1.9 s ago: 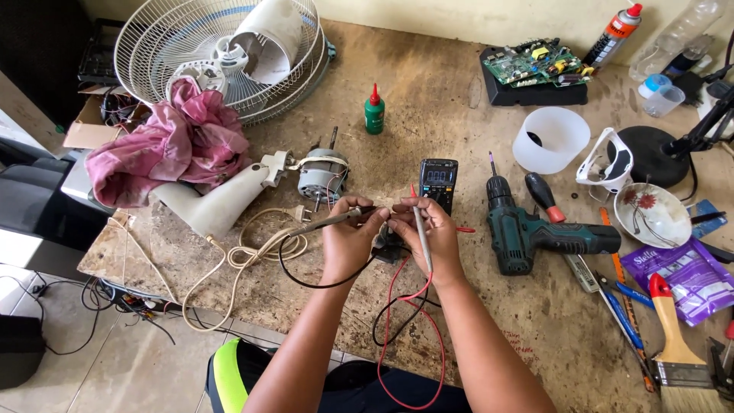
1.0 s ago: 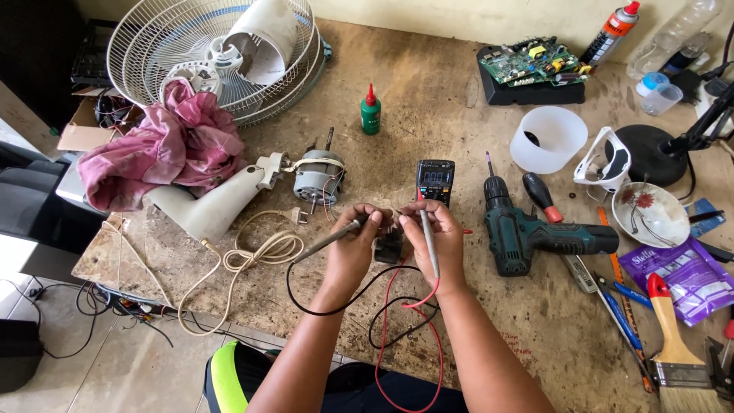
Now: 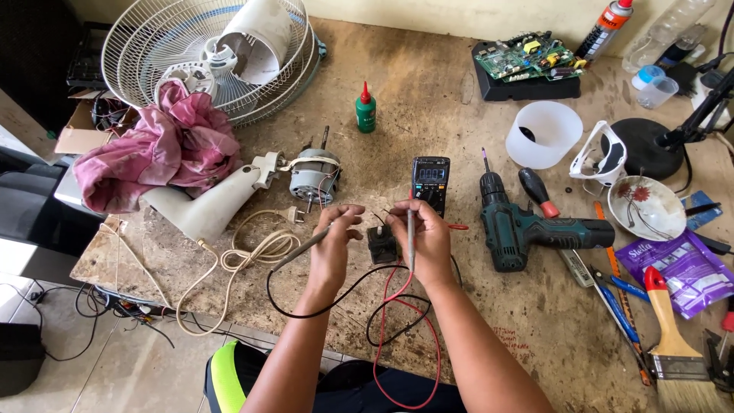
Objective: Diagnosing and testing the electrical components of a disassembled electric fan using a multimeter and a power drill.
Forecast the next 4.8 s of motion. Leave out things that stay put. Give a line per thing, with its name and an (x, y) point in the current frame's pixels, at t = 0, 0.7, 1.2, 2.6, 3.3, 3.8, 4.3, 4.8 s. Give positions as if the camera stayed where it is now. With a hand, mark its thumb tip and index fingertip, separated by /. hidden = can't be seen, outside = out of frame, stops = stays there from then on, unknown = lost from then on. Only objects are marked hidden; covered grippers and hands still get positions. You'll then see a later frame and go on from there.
multimeter probe with black lead: (307, 243) (321, 239) (321, 236) (326, 238) (328, 237) (314, 246) stops
multimeter probe with red lead: (411, 232) (416, 231) (416, 230) (435, 225) (440, 220) (437, 213) stops
left hand: (352, 210)/(359, 209) (367, 211)/(364, 224) (364, 207)/(362, 218) (364, 208)/(361, 215) (368, 208)/(363, 213) (347, 220)/(344, 226) stops
right hand: (387, 222)/(394, 206) (393, 216)/(400, 202) (391, 217)/(399, 203) (396, 213)/(394, 211) (404, 211)/(403, 211) stops

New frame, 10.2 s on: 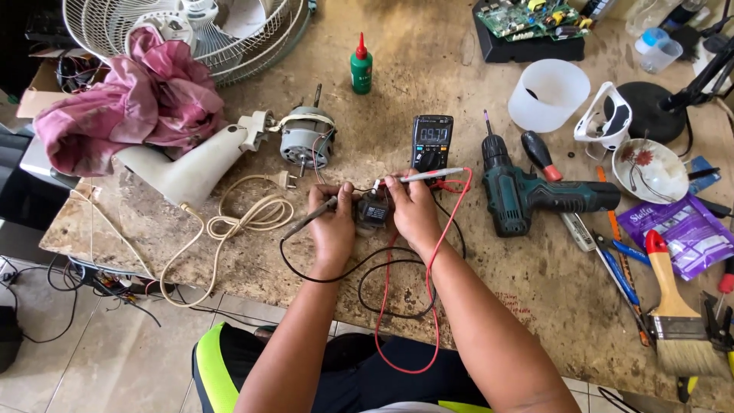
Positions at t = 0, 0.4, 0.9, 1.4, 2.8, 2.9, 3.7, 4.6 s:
right hand: (390, 177)/(389, 178) (390, 177)/(389, 177) (390, 175)/(390, 175) (409, 167)/(406, 168) (400, 171)/(398, 175) (400, 171)/(398, 175) (407, 169)/(406, 173) (409, 169)/(406, 171)

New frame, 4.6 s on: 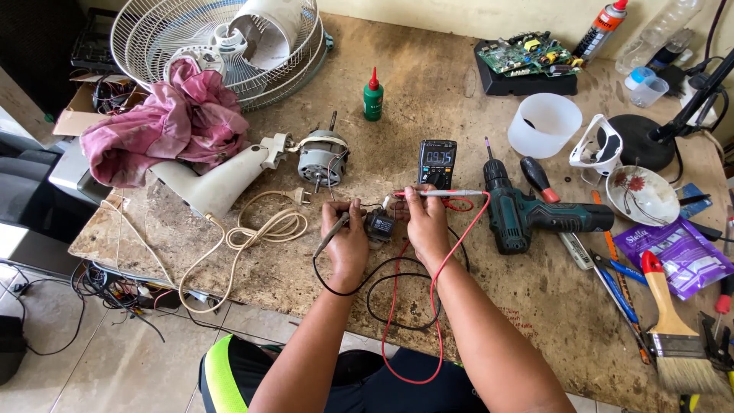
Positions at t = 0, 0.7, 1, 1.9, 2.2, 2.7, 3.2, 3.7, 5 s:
multimeter probe with black lead: (333, 232) (330, 231) (334, 240) (362, 249) (370, 233) (397, 198) (436, 184) (443, 187) (436, 186)
multimeter probe with red lead: (439, 193) (445, 192) (439, 208) (395, 231) (397, 242) (325, 245) (317, 225) (321, 220) (326, 215)
left hand: (355, 201)/(350, 208) (364, 203)/(358, 205) (357, 209)/(349, 205) (340, 228)/(334, 202) (354, 229)/(365, 213) (328, 214)/(325, 199) (353, 206)/(349, 206) (360, 203)/(359, 206) (360, 197)/(359, 199)
right hand: (414, 189)/(412, 190) (413, 185)/(413, 187) (402, 195)/(400, 188) (357, 236)/(351, 227) (350, 244)/(351, 229) (390, 216)/(385, 199) (451, 177)/(429, 169) (417, 184)/(416, 182) (422, 183)/(420, 184)

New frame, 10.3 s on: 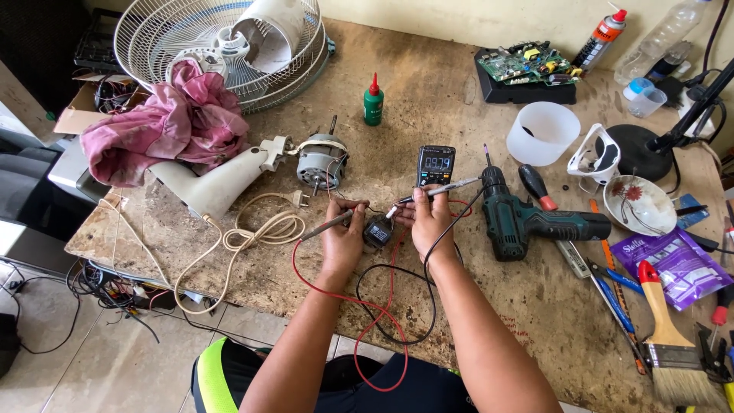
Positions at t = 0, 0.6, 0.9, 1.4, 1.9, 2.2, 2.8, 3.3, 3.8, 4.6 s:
multimeter probe with black lead: (438, 190) (437, 191) (438, 191) (438, 190) (436, 188) (410, 234) (497, 321) (497, 321) (497, 321) hidden
multimeter probe with red lead: (330, 224) (329, 224) (330, 224) (329, 224) (328, 223) (344, 238) (488, 327) (495, 321) (495, 321) hidden
black fan capacitor with wires: (378, 232) (379, 233) (379, 232) (379, 231) (381, 232) (381, 232) (380, 235) (371, 219) (359, 220) (364, 224)
teal cordless drill: (528, 221) (528, 221) (528, 221) (528, 221) (528, 221) (528, 221) (528, 221) (526, 221) (560, 231) (446, 285)
left hand: (361, 205)/(357, 204) (362, 206)/(358, 205) (363, 205)/(358, 205) (364, 205)/(359, 204) (363, 203)/(359, 203) (367, 218)/(364, 218) (396, 248)/(369, 224) (365, 237)/(368, 209) (363, 238)/(355, 216) (371, 245)/(363, 219)
right hand: (422, 191)/(421, 189) (422, 192)/(421, 190) (423, 192)/(422, 190) (424, 192)/(424, 190) (412, 188)/(414, 187) (408, 221)/(398, 209) (519, 319)/(487, 295) (540, 252)/(525, 212) (558, 274)/(564, 233) (436, 311)/(438, 307)

